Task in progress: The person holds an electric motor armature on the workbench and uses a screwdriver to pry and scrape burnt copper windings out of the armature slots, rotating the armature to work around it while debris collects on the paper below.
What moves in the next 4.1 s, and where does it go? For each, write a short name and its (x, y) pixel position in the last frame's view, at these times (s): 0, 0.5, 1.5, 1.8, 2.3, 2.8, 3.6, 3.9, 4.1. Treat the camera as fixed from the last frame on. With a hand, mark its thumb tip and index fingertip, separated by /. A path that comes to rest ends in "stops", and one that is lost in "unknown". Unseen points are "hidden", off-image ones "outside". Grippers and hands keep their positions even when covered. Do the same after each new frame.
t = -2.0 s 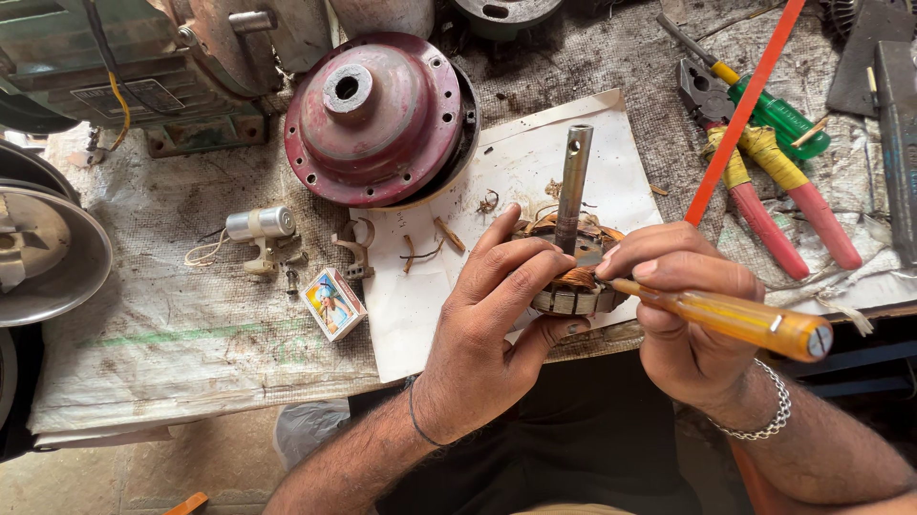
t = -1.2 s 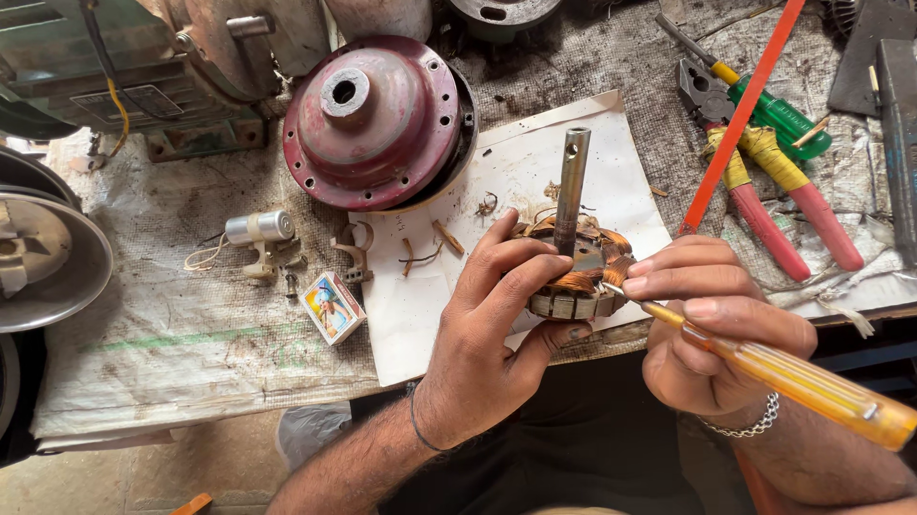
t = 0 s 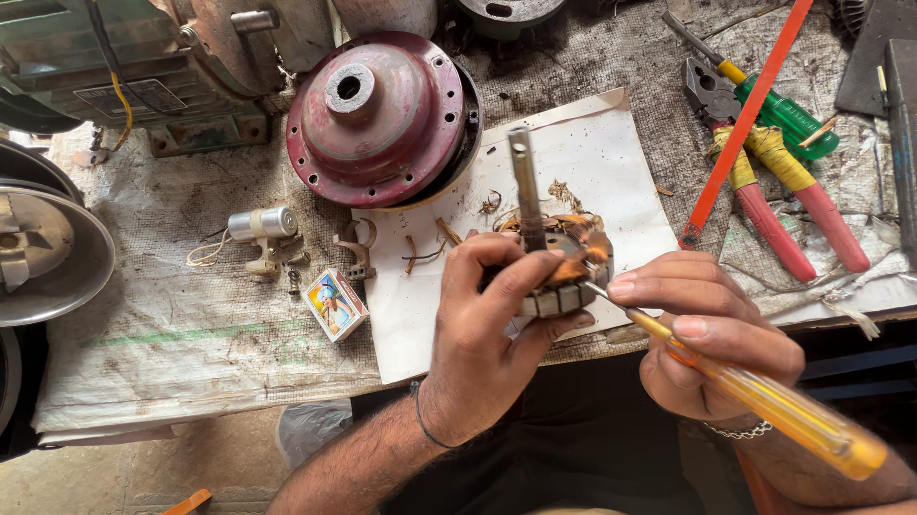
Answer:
orange-yellow tester screwdriver: (745, 385) (736, 378) (748, 373) (744, 371) (741, 347) (754, 349) (747, 354) (749, 334) (753, 335)
left hand: (568, 318)/(553, 253) (578, 326)/(560, 254) (579, 331)/(569, 263) (572, 336)/(576, 270) (581, 327)/(565, 255) (581, 335)/(574, 269) (581, 334)/(581, 271) stops
right hand: (675, 364)/(706, 316) (665, 354)/(691, 312) (654, 340)/(715, 309) (642, 350)/(702, 304) (644, 340)/(702, 288) (662, 343)/(707, 294) (642, 346)/(681, 292) (642, 329)/(684, 281) (647, 317)/(683, 282)

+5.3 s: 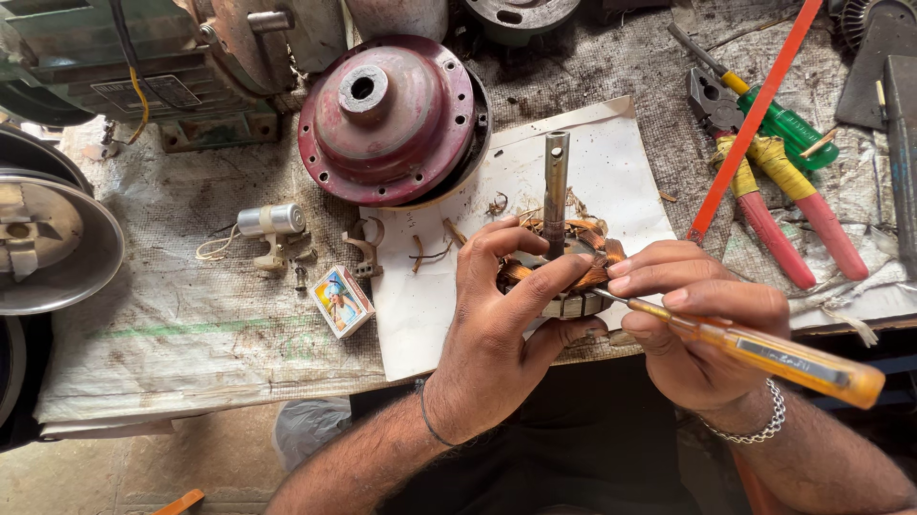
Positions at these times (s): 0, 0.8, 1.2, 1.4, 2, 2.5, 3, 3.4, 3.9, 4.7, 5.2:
orange-yellow tester screwdriver: (745, 346) (728, 316) (717, 287) (718, 277) (745, 276) (764, 317) (755, 326) (756, 324) (756, 331) (760, 299) (761, 302)
left hand: (581, 328)/(584, 260) (596, 321)/(591, 253) (596, 309)/(582, 242) (585, 308)/(557, 226) (590, 310)/(556, 241) (583, 307)/(556, 241) (587, 314)/(557, 248) (587, 311)/(557, 248) (590, 312)/(563, 252) unknown
right hand: (631, 315)/(688, 293) (604, 291)/(650, 270) (599, 272)/(634, 257) (598, 263)/(634, 245) (635, 272)/(662, 245) (657, 300)/(693, 270) (638, 308)/(670, 281) (631, 302)/(666, 281) (626, 298)/(676, 281) (665, 298)/(683, 269) (662, 304)/(685, 273)

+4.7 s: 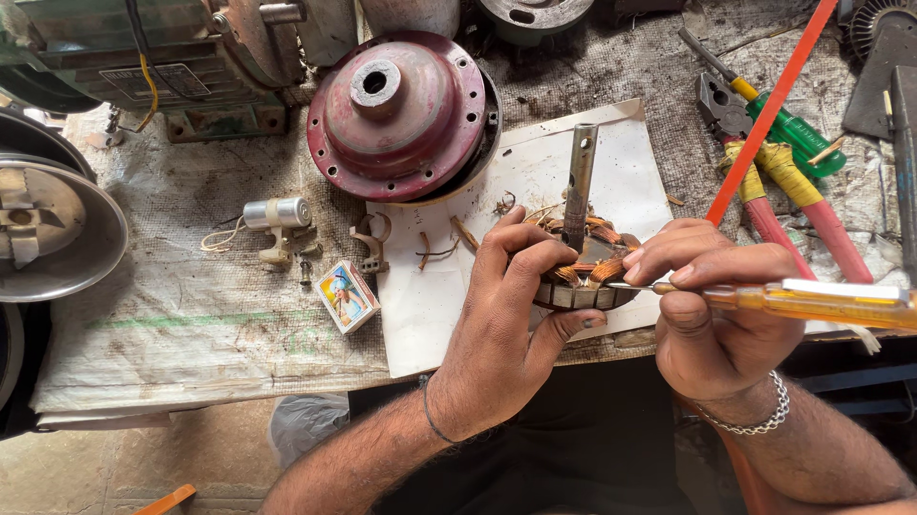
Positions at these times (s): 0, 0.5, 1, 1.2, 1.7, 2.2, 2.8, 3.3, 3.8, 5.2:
orange-yellow tester screwdriver: (771, 300) (772, 303) (758, 355) (778, 320) (730, 382) (743, 368) (760, 310) (758, 304) (755, 286) (763, 275)
right hand: (676, 298)/(693, 270) (672, 303)/(696, 273) (629, 316)/(673, 288) (636, 301)/(670, 275) (613, 328)/(657, 298) (608, 321)/(652, 289) (624, 302)/(653, 268) (625, 300)/(653, 267) (627, 289)/(653, 262) (650, 269)/(673, 250)

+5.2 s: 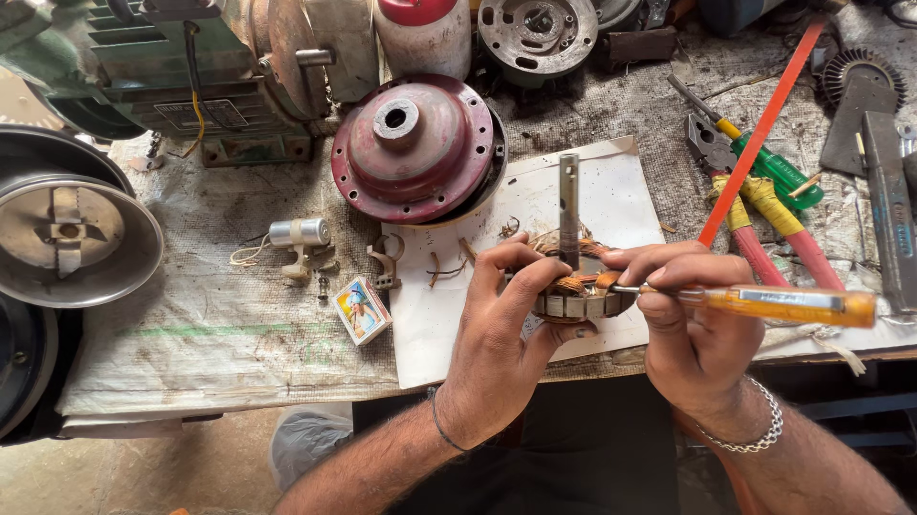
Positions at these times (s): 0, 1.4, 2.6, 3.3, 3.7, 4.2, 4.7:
motor armature with copper windings and shaft: (576, 272) (580, 286) (578, 284) (578, 292) (578, 301) (577, 295) (578, 286)
orange-yellow tester screwdriver: (749, 300) (744, 331) (707, 329) (754, 371) (760, 363) (754, 358) (736, 349)
left hand: (578, 330)/(566, 269) (585, 348)/(583, 287) (577, 343)/(586, 286) (567, 351)/(571, 303) (563, 360)/(568, 312) (571, 356)/(571, 305) (575, 341)/(569, 277)
right hand: (644, 293)/(665, 276) (639, 317)/(661, 295) (600, 308)/(621, 294) (650, 335)/(664, 300) (662, 335)/(666, 302) (655, 335)/(661, 304) (623, 319)/(648, 294)

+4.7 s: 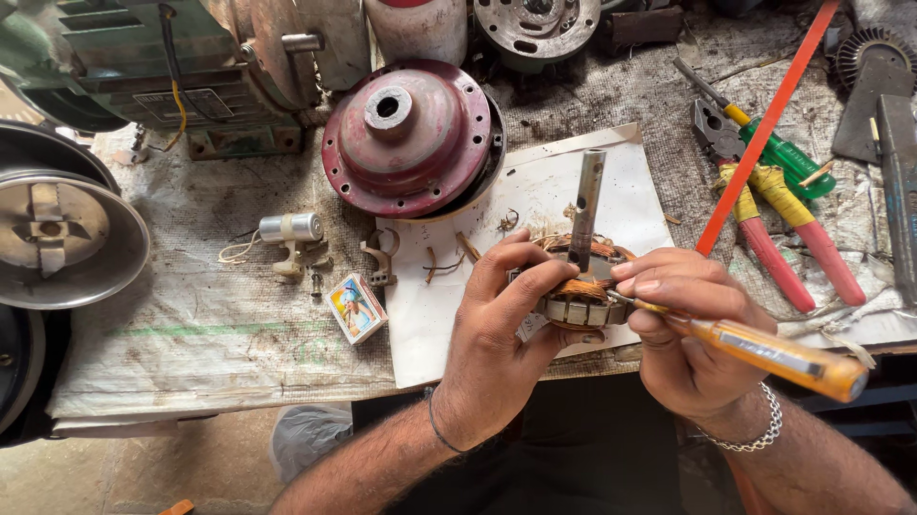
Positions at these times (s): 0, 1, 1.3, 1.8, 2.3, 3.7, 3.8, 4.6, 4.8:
orange-yellow tester screwdriver: (745, 343) (751, 369) (748, 380) (763, 349) (755, 368) (732, 351) (711, 383) (742, 373) (745, 376)
right hand: (627, 312)/(653, 286) (631, 335)/(659, 309) (626, 337)/(655, 311) (648, 322)/(655, 279) (628, 333)/(678, 265) (620, 317)/(663, 303) (611, 323)/(664, 313) (643, 343)/(677, 308) (650, 348)/(691, 321)

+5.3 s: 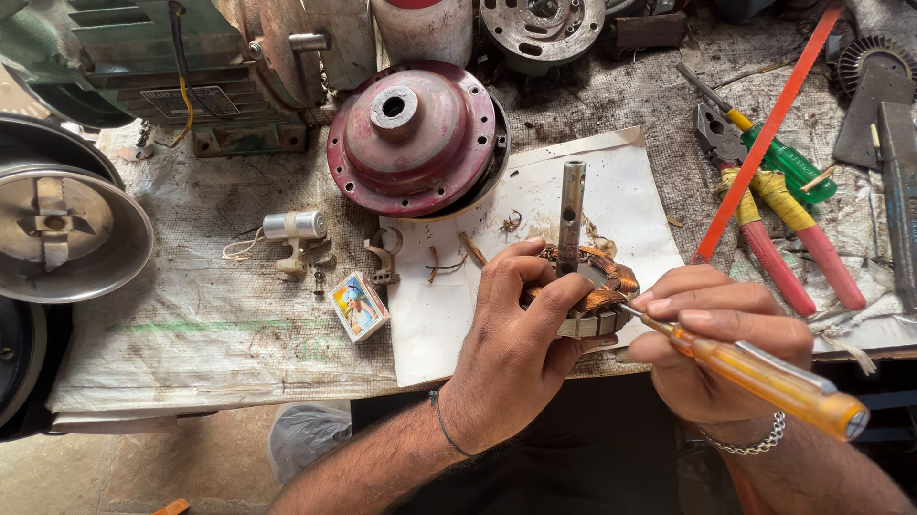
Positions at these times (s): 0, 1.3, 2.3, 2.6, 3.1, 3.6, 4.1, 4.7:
orange-yellow tester screwdriver: (748, 370) (732, 372) (778, 368) (768, 363) (769, 336) (771, 336) (749, 364) (743, 346)
left hand: (582, 343)/(587, 280) (594, 338)/(583, 275) (603, 344)/(588, 279) (603, 344)/(585, 279) (604, 344)/(586, 280) (606, 344)/(587, 280) (596, 342)/(586, 278) (590, 348)/(595, 284)
right hand: (634, 340)/(704, 313) (628, 316)/(668, 299) (688, 342)/(731, 311) (661, 337)/(700, 309) (647, 318)/(668, 291) (655, 320)/(684, 297) (620, 328)/(655, 301) (620, 322)/(650, 298)

